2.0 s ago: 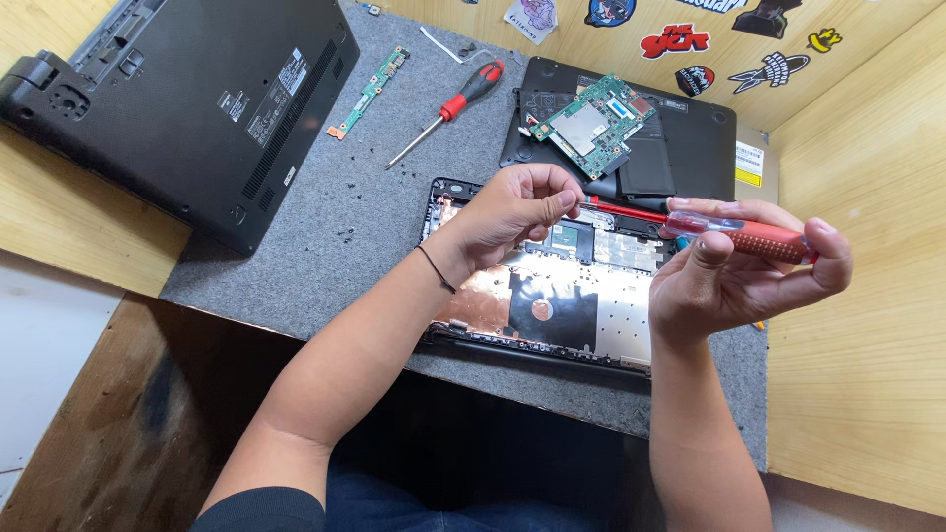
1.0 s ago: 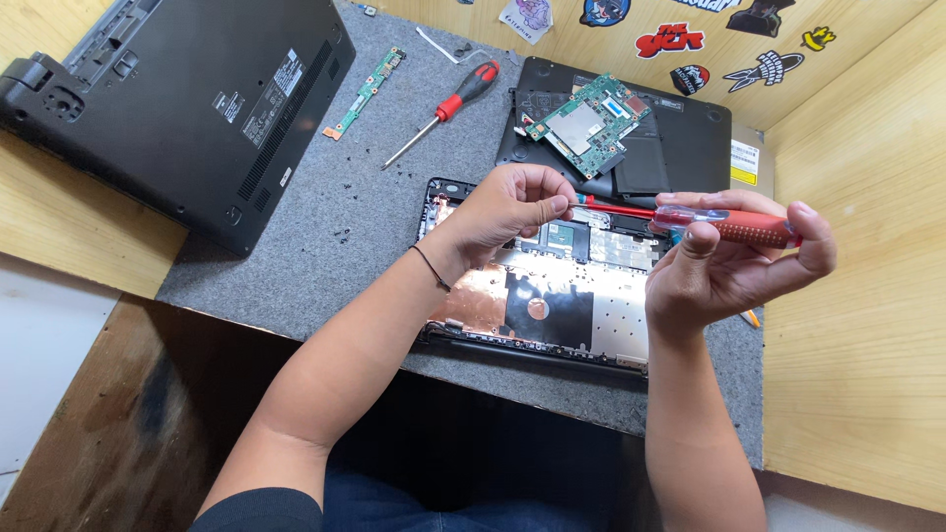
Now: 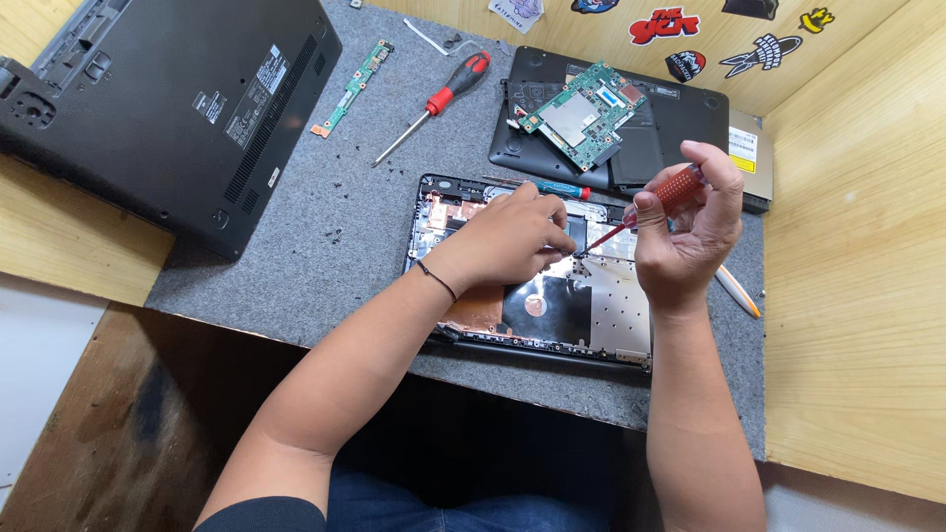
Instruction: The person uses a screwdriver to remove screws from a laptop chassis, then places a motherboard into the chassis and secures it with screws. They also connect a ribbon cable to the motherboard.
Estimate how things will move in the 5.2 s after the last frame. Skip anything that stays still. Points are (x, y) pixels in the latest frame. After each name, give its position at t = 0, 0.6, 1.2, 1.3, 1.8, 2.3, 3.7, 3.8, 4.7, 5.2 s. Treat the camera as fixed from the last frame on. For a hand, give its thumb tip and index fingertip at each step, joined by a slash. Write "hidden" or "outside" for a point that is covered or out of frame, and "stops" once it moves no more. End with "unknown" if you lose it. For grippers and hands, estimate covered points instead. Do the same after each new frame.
red screwdriver with red shaft and dotted grip: (647, 208) (630, 213) (631, 213) (632, 214) (638, 206) (629, 210) (619, 207) (618, 209) (621, 210) (630, 204)
left hand: (557, 258)/(565, 259) (557, 258)/(569, 255) (556, 259)/(566, 257) (556, 257)/(566, 257) (596, 226)/(613, 197) (626, 221)/(631, 213) (627, 233)/(623, 209) (628, 232)/(621, 211) (623, 230)/(621, 212) (600, 195)/(612, 170)
right hand: (645, 183)/(690, 146) (619, 197)/(661, 155) (619, 203)/(658, 159) (618, 203)/(657, 158) (662, 186)/(659, 143) (641, 198)/(647, 160) (612, 193)/(627, 158) (602, 198)/(620, 166) (626, 202)/(637, 161) (616, 202)/(652, 140)

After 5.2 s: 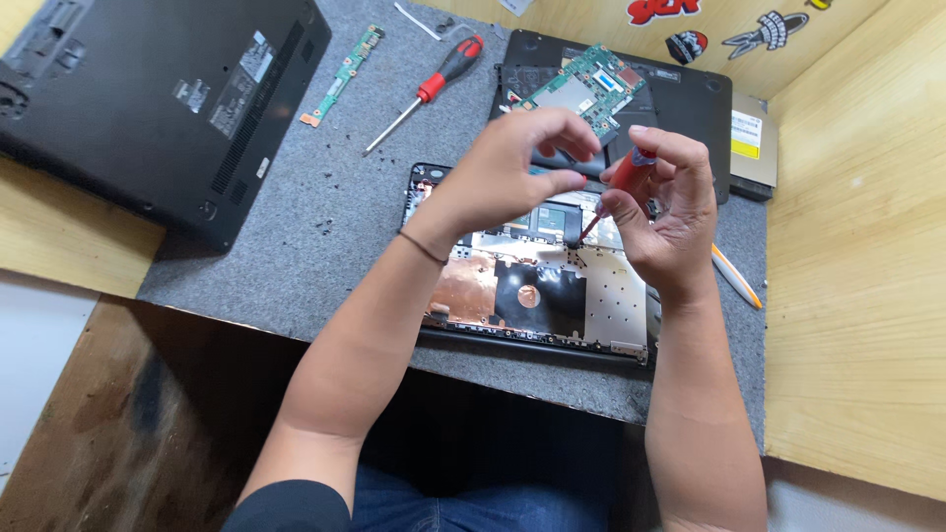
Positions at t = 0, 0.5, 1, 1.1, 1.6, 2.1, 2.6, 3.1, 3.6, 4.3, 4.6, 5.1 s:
red screwdriver with red shaft and dotted grip: (618, 189) (615, 179) (611, 182) (613, 181) (628, 203) (604, 218) (599, 223) (607, 211) (536, 180) (502, 180) (504, 176) (494, 184)
tiny black screw: hidden hidden hidden hidden (476, 221) (479, 218) (483, 220) (484, 221) (477, 232) (463, 234) (466, 233) (456, 237)
left hand: (588, 181)/(600, 154) (273, 252)/(284, 239) (268, 247)/(276, 252) (281, 250)/(288, 248) (469, 233)/(472, 230) (471, 220)/(471, 215) (476, 222)/(476, 221) (402, 178)/(415, 169) (474, 134)/(480, 122) (484, 163)/(489, 152) (510, 218)/(502, 182) (499, 215)/(491, 180)
right hand: (602, 187)/(640, 122) (599, 178)/(637, 117) (601, 178)/(637, 113) (605, 176)/(645, 112) (647, 201)/(718, 176) (616, 228)/(687, 189) (609, 236)/(686, 197) (608, 212)/(689, 170) (515, 182)/(560, 109) (480, 191)/(499, 130) (482, 148)/(547, 153) (508, 168)/(494, 173)

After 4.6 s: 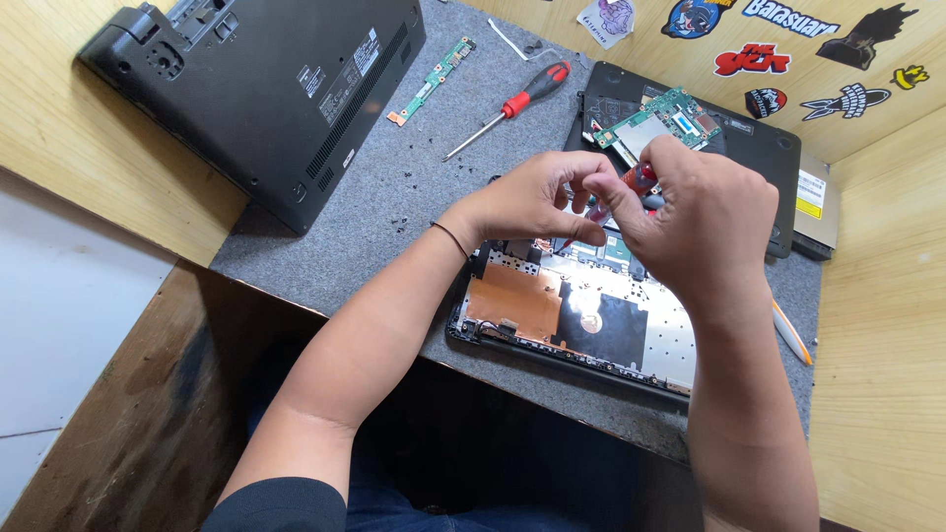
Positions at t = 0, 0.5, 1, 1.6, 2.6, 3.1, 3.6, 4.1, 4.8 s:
red screwdriver with red shaft and dotted grip: (610, 202) (606, 209) (611, 206) (609, 210) (607, 211) (829, 191) (871, 197) (779, 208) (751, 208)
green laptop motherboard: (656, 133) (656, 133) (656, 133) (656, 133) (656, 133) (656, 133) (656, 133) (667, 131) (677, 70)
left hand: (609, 243)/(605, 208) (606, 239)/(599, 204) (610, 230)/(610, 199) (607, 238)/(603, 207) (596, 228)/(597, 222) (568, 162)/(579, 159) (629, 213)/(641, 193) (699, 186)/(688, 117) (701, 135)/(691, 72)
right hand: (595, 173)/(657, 187) (625, 196)/(611, 199) (621, 198)/(607, 214) (634, 203)/(612, 211) (636, 220)/(606, 219) (900, 199)/(879, 203) (831, 223)/(862, 212) (772, 210)/(770, 200) (743, 214)/(747, 199)

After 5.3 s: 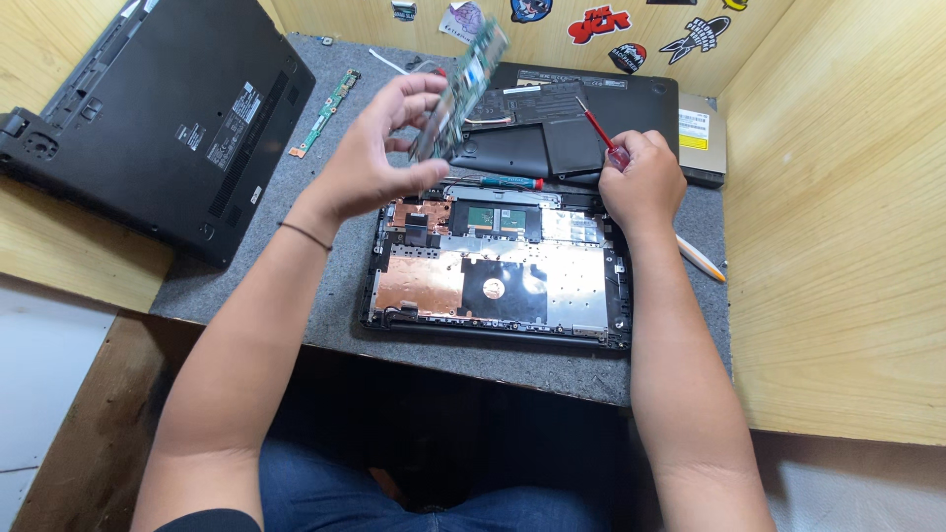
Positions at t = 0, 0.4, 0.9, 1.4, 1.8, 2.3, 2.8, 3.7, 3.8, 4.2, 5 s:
red screwdriver with red shaft and dotted grip: (615, 152) (609, 156) (609, 155) (559, 195) (530, 204) (589, 158) (608, 154) (527, 210) (513, 223) (491, 232) (643, 158)
green laptop motherboard: (460, 98) (470, 262) (448, 270) (423, 219) (451, 230) (498, 176) (517, 146) (462, 294) (455, 316) (393, 356) (359, 323)
left hand: (448, 169)/(445, 92) (431, 332)/(458, 263) (417, 331)/(443, 264) (383, 299)/(398, 217) (404, 302)/(418, 231) (380, 296)/(380, 277) (400, 311)/(396, 305) (347, 274)/(373, 247) (388, 318)/(407, 292) (346, 399)/(358, 361) (300, 373)/(302, 330)
right hand: (610, 163)/(610, 147) (612, 162)/(603, 154) (615, 159)/(602, 151) (531, 204)/(518, 192) (496, 218)/(483, 190) (538, 173)/(537, 147) (559, 153)/(563, 131) (476, 241)/(459, 210) (465, 258)/(446, 230) (471, 251)/(462, 212) (652, 172)/(642, 149)

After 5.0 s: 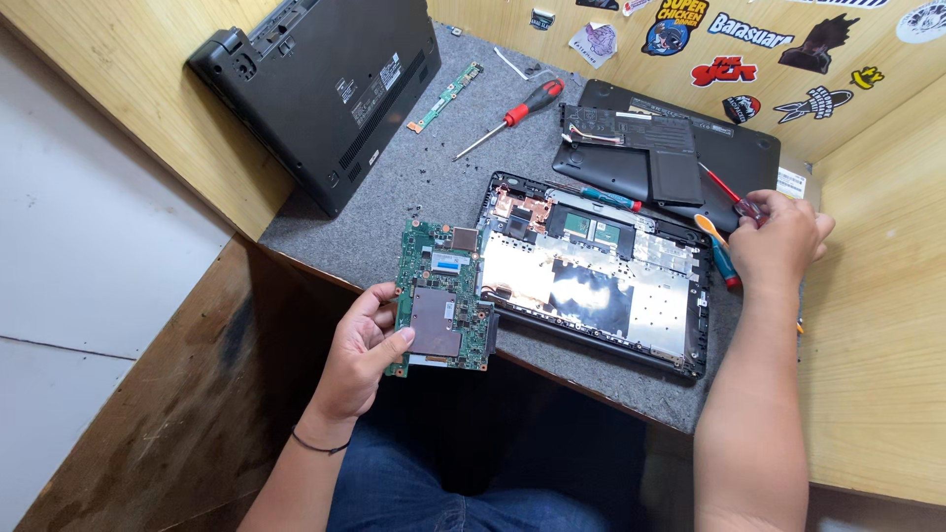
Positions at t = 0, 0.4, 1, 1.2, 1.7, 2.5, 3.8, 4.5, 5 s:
red screwdriver with red shaft and dotted grip: (746, 207) (783, 209) (776, 229) stops
green laptop motherboard: (443, 300) (448, 248) (474, 225) (474, 230) (475, 248) (495, 267) (501, 273) (497, 270) (506, 278)
left hand: (411, 330)/(415, 292) (410, 281)/(413, 240) (441, 250)/(447, 200) (446, 259)/(446, 181) (454, 265)/(450, 199) (479, 274)/(489, 186) (482, 272)/(484, 204) (481, 271)/(478, 200) (485, 277)/(482, 208)
right hand: (751, 222)/(746, 199) (778, 219)/(792, 206) (561, 231)/(540, 209) (527, 226)/(517, 212) (510, 230)/(515, 229) (508, 227)/(524, 230) (497, 238)/(516, 232) (510, 241)/(524, 239) (505, 242)/(517, 228)

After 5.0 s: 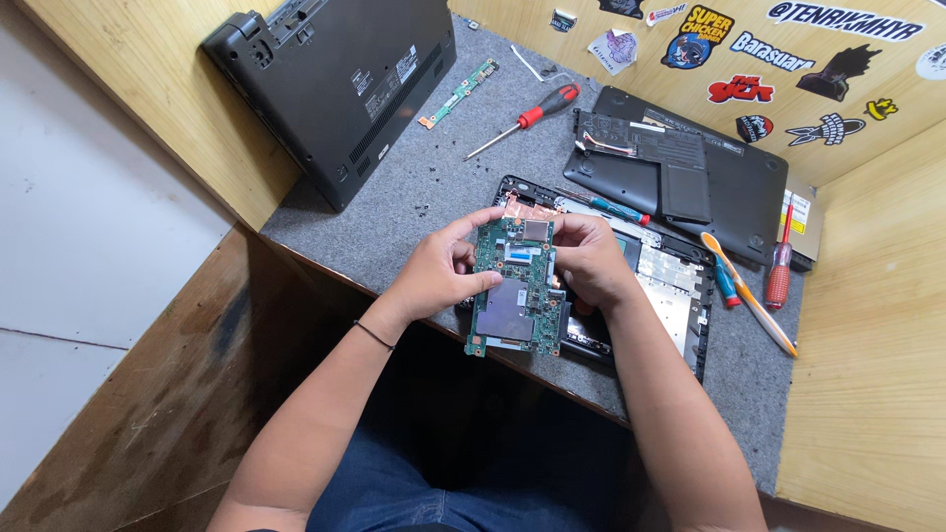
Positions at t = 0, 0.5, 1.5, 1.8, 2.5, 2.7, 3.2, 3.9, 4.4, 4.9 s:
green laptop motherboard: (517, 285) (511, 282) (519, 249) stops
left hand: (496, 283)/(497, 213) (493, 272)/(500, 208) (505, 223)/(508, 175) (504, 223)/(510, 178) (485, 320)/(478, 311) (487, 318)/(482, 298) (493, 319)/(485, 294) (494, 314)/(488, 312) (491, 303)/(487, 298) (489, 307)/(487, 284)
right hand: (521, 250)/(534, 237) (540, 254)/(532, 218) (537, 222)/(535, 217) (538, 222)/(534, 223) (524, 252)/(527, 212) (518, 342)/(508, 247) (527, 309)/(498, 266) (528, 322)/(503, 278) (545, 241)/(544, 221) (530, 246)/(531, 213)

